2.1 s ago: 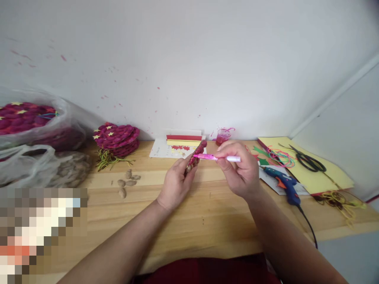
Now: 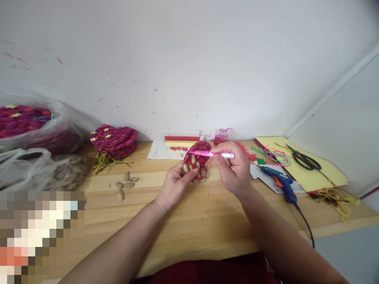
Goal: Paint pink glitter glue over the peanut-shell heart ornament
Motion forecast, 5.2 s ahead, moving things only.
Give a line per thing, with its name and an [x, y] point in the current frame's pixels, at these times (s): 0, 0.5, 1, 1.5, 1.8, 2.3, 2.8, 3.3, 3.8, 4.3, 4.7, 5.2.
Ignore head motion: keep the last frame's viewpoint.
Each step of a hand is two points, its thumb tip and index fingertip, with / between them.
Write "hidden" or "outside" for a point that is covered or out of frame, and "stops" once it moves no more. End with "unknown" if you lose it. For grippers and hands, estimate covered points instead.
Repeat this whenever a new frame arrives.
round red peanut-shell ornament: [197, 161] [197, 163] [200, 168] stops
pink and white brush pen: [212, 154] [209, 157] [209, 155] [210, 156] [209, 156] [207, 157] [207, 157] [203, 162] stops
left hand: [200, 169]/[197, 171] [200, 167]/[192, 171] [202, 170]/[191, 174] [203, 169]/[191, 175] [202, 169]/[191, 175] [201, 168]/[191, 173] stops
right hand: [215, 155]/[212, 153] [213, 157]/[210, 156] [214, 153]/[212, 153] [212, 154]/[210, 154] [213, 154]/[211, 154] [208, 157]/[207, 158] [209, 157]/[208, 158] [205, 161]/[203, 162] [208, 158]/[205, 159] [206, 159]/[204, 160] [204, 162]/[202, 163] [208, 158]/[206, 159]

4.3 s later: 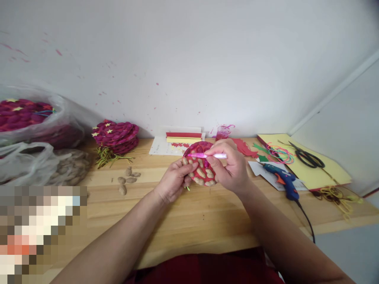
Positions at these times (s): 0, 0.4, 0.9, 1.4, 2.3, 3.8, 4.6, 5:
round red peanut-shell ornament: [200, 163] [200, 163] [201, 164] [202, 164] [202, 165] [197, 158] [193, 160] [193, 160]
pink and white brush pen: [207, 155] [204, 157] [206, 155] [209, 152] [209, 151] [224, 141] [228, 126] [233, 124]
left hand: [203, 163]/[193, 168] [202, 163]/[192, 168] [201, 163]/[191, 168] [203, 164]/[192, 171] [205, 168]/[201, 167] [199, 161]/[191, 165] [200, 161]/[194, 164] [200, 160]/[195, 163]
right hand: [209, 155]/[206, 156] [206, 157]/[204, 158] [210, 153]/[208, 155] [211, 152]/[209, 153] [211, 152]/[209, 153] [227, 139]/[225, 138] [225, 125]/[227, 128] [231, 122]/[231, 124]

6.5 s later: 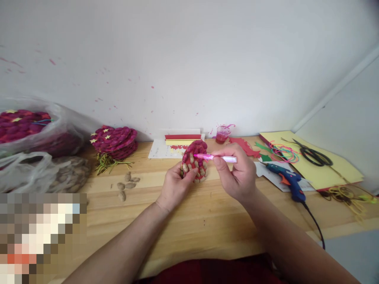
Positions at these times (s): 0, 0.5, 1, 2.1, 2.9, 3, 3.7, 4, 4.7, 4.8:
right hand: [215, 158]/[214, 157] [216, 155]/[215, 154] [217, 155]/[216, 154] [219, 154]/[216, 153] [218, 152]/[216, 153] [219, 151]/[216, 152] [218, 153]/[214, 153] [216, 155]/[213, 154] [210, 160]/[208, 161] [210, 159]/[208, 161]

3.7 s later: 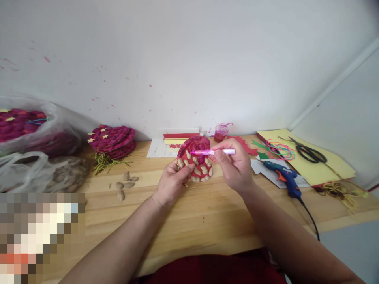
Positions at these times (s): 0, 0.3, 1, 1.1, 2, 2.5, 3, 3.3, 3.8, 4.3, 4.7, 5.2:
pink and white brush pen: [213, 151] [212, 153] [207, 158] [207, 157] [207, 160] [209, 155] [210, 153] [210, 153] [211, 156] [208, 157] [210, 153] [210, 154]
right hand: [216, 151]/[213, 151] [214, 152]/[212, 152] [208, 157]/[206, 159] [209, 157]/[206, 158] [206, 163]/[202, 162] [212, 154]/[210, 154] [213, 152]/[211, 152] [214, 151]/[212, 150] [209, 157]/[207, 157] [208, 159]/[206, 159] [213, 152]/[210, 152] [213, 152]/[211, 153]

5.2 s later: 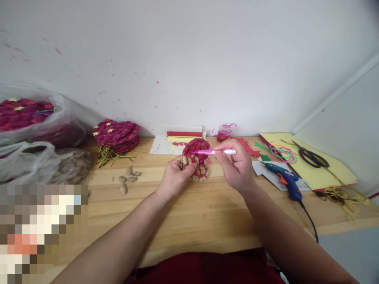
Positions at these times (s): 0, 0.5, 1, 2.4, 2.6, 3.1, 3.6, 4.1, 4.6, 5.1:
pink and white brush pen: [214, 152] [210, 157] [209, 160] [213, 154] [209, 155] [211, 154] [214, 151] [209, 154] [214, 153] [213, 152]
right hand: [217, 151]/[215, 151] [211, 157]/[209, 159] [208, 162]/[206, 163] [214, 155]/[211, 155] [211, 156]/[209, 156] [214, 154]/[212, 154] [215, 152]/[213, 152] [213, 154]/[212, 154] [215, 153]/[214, 154] [216, 151]/[214, 151]

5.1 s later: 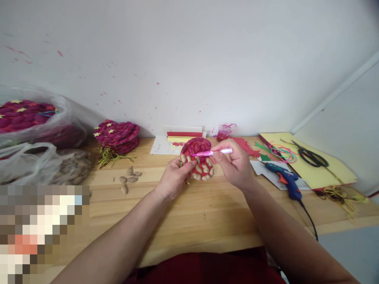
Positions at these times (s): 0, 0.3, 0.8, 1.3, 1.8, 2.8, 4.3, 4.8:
pink and white brush pen: [213, 152] [214, 152] [224, 145] [237, 123] [231, 124] [214, 154] [217, 153] [219, 153]
right hand: [216, 151]/[214, 151] [217, 150]/[215, 151] [228, 143]/[225, 143] [237, 119]/[238, 122] [227, 123]/[229, 125] [216, 153]/[215, 152] [219, 153]/[217, 154] [220, 154]/[218, 154]

